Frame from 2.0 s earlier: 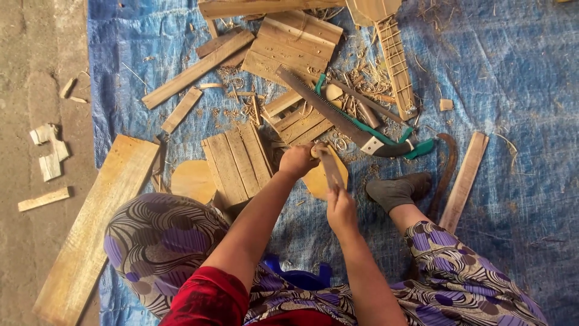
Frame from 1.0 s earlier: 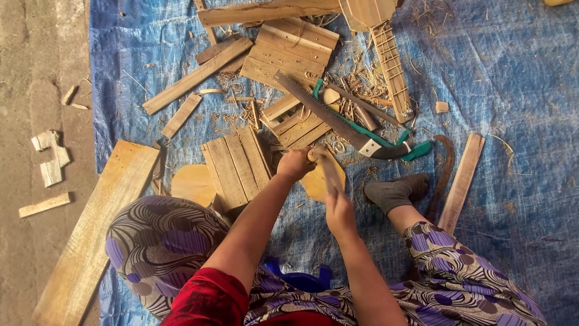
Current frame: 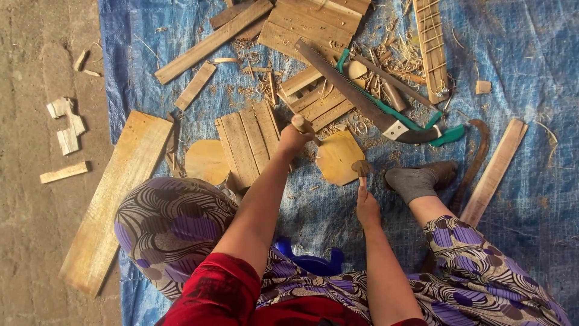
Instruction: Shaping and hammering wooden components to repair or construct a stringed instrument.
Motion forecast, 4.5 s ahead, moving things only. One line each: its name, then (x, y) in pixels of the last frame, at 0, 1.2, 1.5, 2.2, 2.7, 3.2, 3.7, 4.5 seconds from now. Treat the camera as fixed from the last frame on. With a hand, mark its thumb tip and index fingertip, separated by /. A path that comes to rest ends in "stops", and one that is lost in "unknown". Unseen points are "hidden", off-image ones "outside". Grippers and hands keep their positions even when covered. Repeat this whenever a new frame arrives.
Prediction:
claw hammer with wooden handle: (363, 180) (362, 181) (362, 180) (364, 179) (375, 195) (383, 203) (381, 191) (341, 166)
chisel with round wooden handle: (303, 129) (331, 153) (314, 141) (319, 144) (317, 140) (315, 143) (318, 138) (320, 140)
left hand: (313, 135)/(311, 129) (331, 157)/(331, 146) (326, 149)/(317, 135) (327, 151)/(321, 139) stops
right hand: (365, 186)/(361, 194) (365, 185)/(361, 194) (365, 185)/(361, 194) (360, 179)/(349, 193) (356, 198)/(354, 189) (362, 203)/(357, 206) (351, 201)/(358, 193) (345, 183)/(343, 175)

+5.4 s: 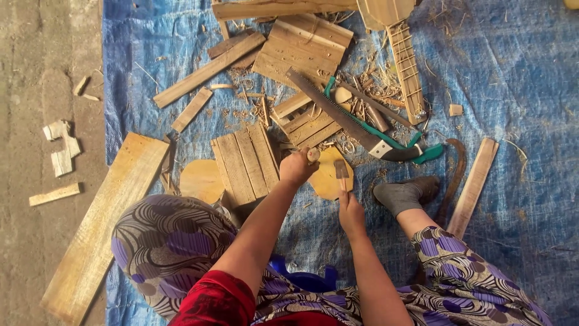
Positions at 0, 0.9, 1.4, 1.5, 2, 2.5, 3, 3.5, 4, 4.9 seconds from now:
claw hammer with wooden handle: (343, 181) (352, 191) (349, 191) (349, 191) (349, 191) (349, 193) (350, 193) (356, 191) (370, 190) (328, 181)
chisel with round wooden handle: (308, 157) (281, 149) (301, 144) (300, 143) (300, 145) (298, 146) (299, 147) (306, 152) (310, 153) (306, 157)
left hand: (318, 163)/(307, 155) (291, 151)/(291, 155) (309, 150)/(298, 150) (309, 148)/(297, 148) (311, 152)/(298, 153) (310, 151)/(297, 152) (311, 154)/(299, 155) (319, 160)/(304, 153) stops
right hand: (345, 190)/(341, 198) (354, 196)/(348, 210) (354, 196)/(348, 208) (354, 197)/(348, 208) (353, 197)/(348, 208) (353, 198)/(349, 209) (354, 198)/(348, 208) (347, 194)/(349, 171) (351, 198)/(339, 208) (331, 192)/(328, 200)

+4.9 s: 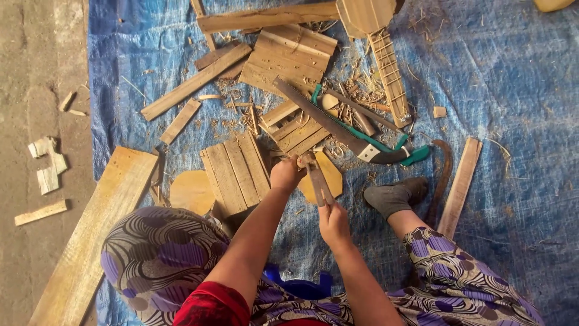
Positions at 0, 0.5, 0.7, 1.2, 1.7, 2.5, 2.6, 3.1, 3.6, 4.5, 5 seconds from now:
claw hammer with wooden handle: (319, 185) (311, 180) (322, 188) (339, 184) (340, 194) (345, 199) (344, 200) (344, 182) (328, 176) (382, 213) (354, 191)
chisel with round wooden handle: (297, 162) (288, 160) (291, 162) (298, 159) (306, 163) (322, 184) (321, 180) (300, 155) (302, 158) stops
left hand: (309, 168)/(296, 161) (304, 167)/(291, 160) (305, 165)/(293, 160) (307, 166)/(297, 158) (320, 169)/(313, 160) (338, 189)/(335, 189) (334, 183)/(332, 181) (313, 162)/(306, 153) (312, 163)/(307, 152) stops
right hand: (323, 195)/(320, 204) (316, 196)/(311, 204) (324, 198)/(320, 202) (337, 196)/(332, 196) (344, 200)/(339, 217) (345, 202)/(340, 219) (345, 201)/(340, 218) (346, 191)/(341, 212) (325, 187)/(326, 197) (360, 224)/(346, 219) (342, 197)/(336, 221)

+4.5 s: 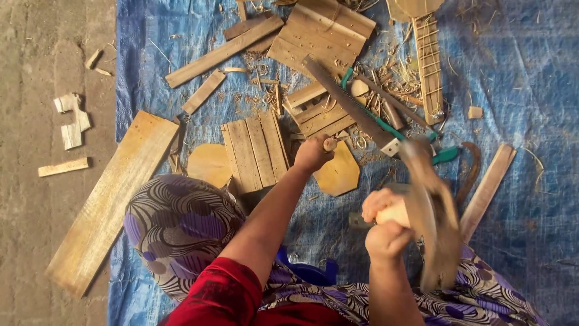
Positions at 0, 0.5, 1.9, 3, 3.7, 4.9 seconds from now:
claw hammer with wooden handle: (412, 214) (382, 187) (355, 180) (381, 175) (415, 216) (358, 184)
right hand: (387, 222)/(371, 215) (370, 192)/(358, 215) (359, 188)/(350, 205) (381, 186)/(364, 205) (394, 223)/(377, 216) (360, 191)/(353, 206)

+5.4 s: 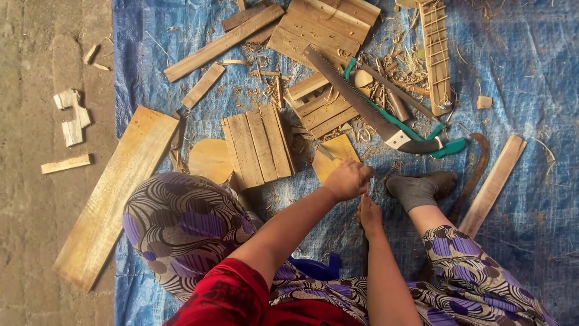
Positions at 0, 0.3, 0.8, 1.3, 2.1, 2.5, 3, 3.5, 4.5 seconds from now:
claw hammer with wooden handle: (365, 191) (365, 191) (365, 187) (364, 186) (362, 186) (362, 186) (363, 185) (392, 177) (344, 167)
chisel with round wooden handle: (343, 166) (341, 168) (321, 126) (323, 127) (320, 130) (317, 129) (321, 133) (322, 140) (322, 141)
left hand: (367, 187)/(364, 178) (363, 195)/(361, 186) (332, 131)/(332, 125) (333, 135)/(335, 130) (326, 139)/(330, 133) (324, 136)/(328, 131) (329, 144)/(331, 137) (335, 148)/(332, 139) (330, 153)/(331, 138)
right hand: (368, 192)/(357, 209) (368, 191)/(357, 208) (367, 192)/(357, 208) (366, 191)/(356, 206) (364, 191)/(355, 206) (364, 191)/(355, 206) (364, 190)/(356, 206) (384, 185)/(364, 206) (345, 181)/(339, 198)

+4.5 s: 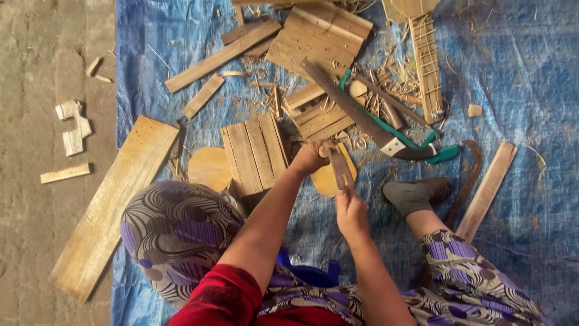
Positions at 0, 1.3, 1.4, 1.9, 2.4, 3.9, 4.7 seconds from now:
claw hammer with wooden handle: (341, 174) (376, 206) (388, 231) (363, 176) (364, 191) (352, 196) (372, 173)
chisel with round wooden handle: (319, 150) (315, 150) (316, 152) (310, 150) (306, 149) (322, 162) (313, 153)
yellowish octagonal wood piece: (333, 170) (333, 170) (333, 170) (333, 170) (329, 178) (323, 185) (319, 182)
left hand: (328, 161)/(328, 147) (321, 161)/(323, 149) (321, 161)/(323, 149) (315, 159)/(316, 145) (315, 156)/(316, 147) (323, 170)/(328, 159) (314, 162)/(323, 148)
right hand: (342, 187)/(337, 204) (360, 201)/(346, 218) (368, 221)/(353, 216) (363, 187)/(354, 199) (361, 196)/(356, 204) (350, 201)/(343, 209) (372, 186)/(358, 191)

